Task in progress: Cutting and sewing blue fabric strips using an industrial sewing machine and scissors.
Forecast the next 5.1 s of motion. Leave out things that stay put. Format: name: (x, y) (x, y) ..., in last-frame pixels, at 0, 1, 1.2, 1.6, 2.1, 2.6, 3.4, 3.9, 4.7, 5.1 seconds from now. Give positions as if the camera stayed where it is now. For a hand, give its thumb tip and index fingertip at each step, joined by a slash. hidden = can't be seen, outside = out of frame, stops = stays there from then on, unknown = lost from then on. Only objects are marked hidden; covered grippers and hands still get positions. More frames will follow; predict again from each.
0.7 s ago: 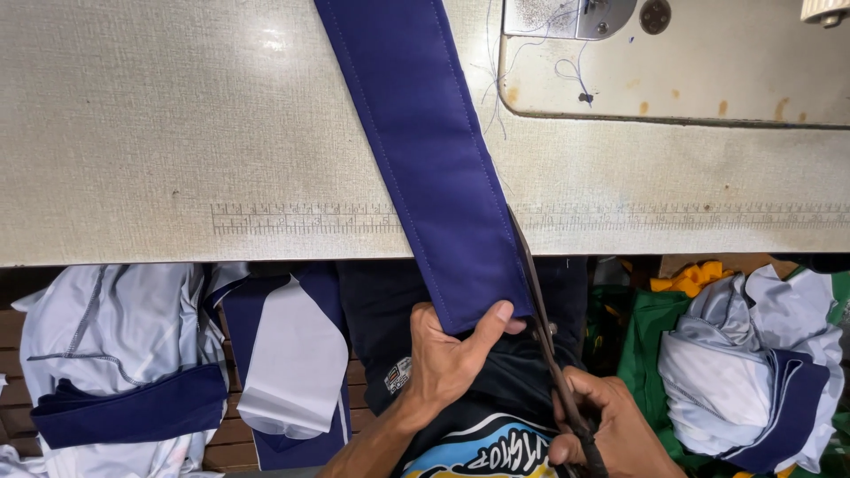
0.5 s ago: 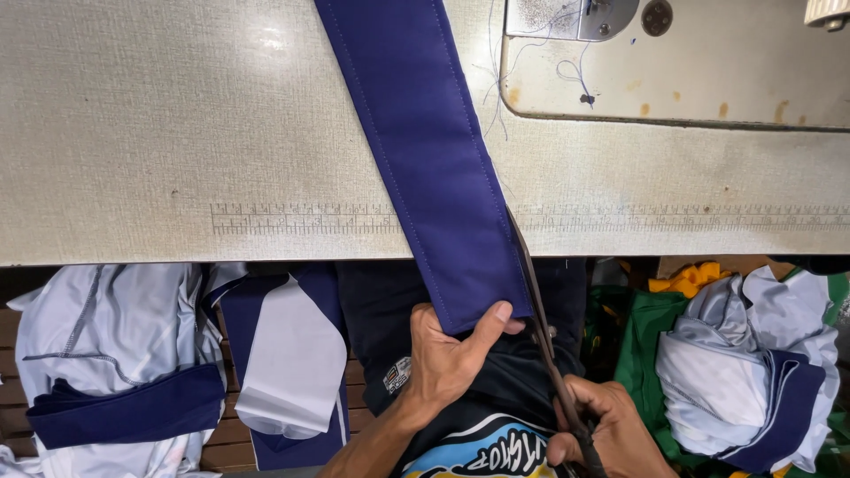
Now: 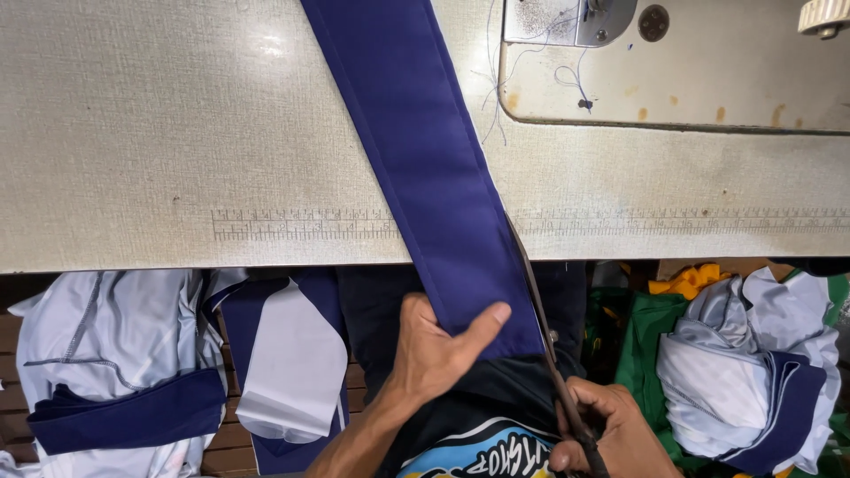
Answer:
navy blue fabric strip with FGen logo: (434, 179) (439, 195) (440, 194) (442, 200) (442, 200) (432, 190) (436, 199) (443, 207) (442, 209) (451, 231)
left hand: (505, 307)/(457, 344) (515, 343)/(454, 373) (496, 313)/(442, 343) (511, 333)/(450, 364) (514, 359)/(471, 380) (496, 317)/(448, 345) (510, 341)/(452, 373) (517, 362)/(474, 381) (508, 344)/(450, 372) (519, 366)/(475, 387)

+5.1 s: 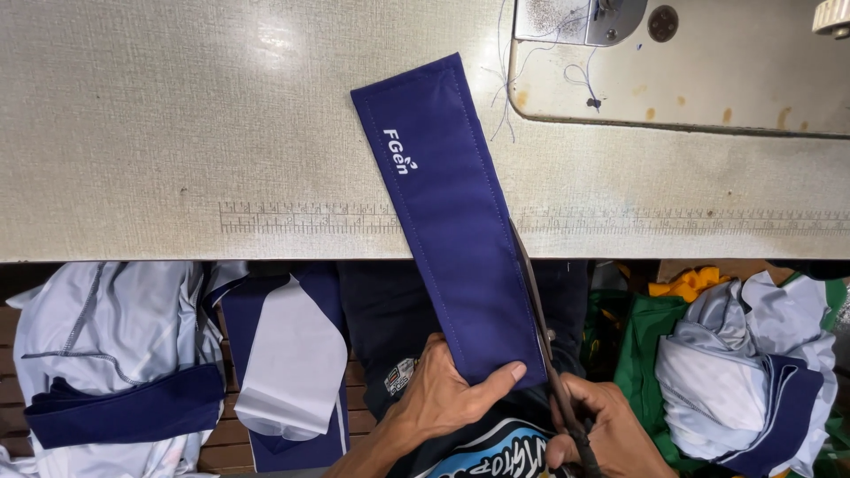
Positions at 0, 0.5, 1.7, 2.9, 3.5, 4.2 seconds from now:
navy blue fabric strip with FGen logo: (457, 228) (453, 224) (481, 281) (492, 312) (497, 321) (490, 292)
large dark tailor's scissors: (549, 357) (547, 354) (547, 347) (550, 342) (552, 334) (764, 126)
left hand: (523, 364)/(478, 385) (504, 317)/(455, 353) (524, 365)/(479, 386) (526, 391)/(505, 393) (528, 399)/(505, 402) (513, 361)/(490, 381)
right hand: (528, 436)/(572, 426) (530, 434)/(578, 428) (529, 425)/(565, 415) (532, 422)/(567, 409) (538, 413)/(557, 395) (731, 242)/(764, 217)

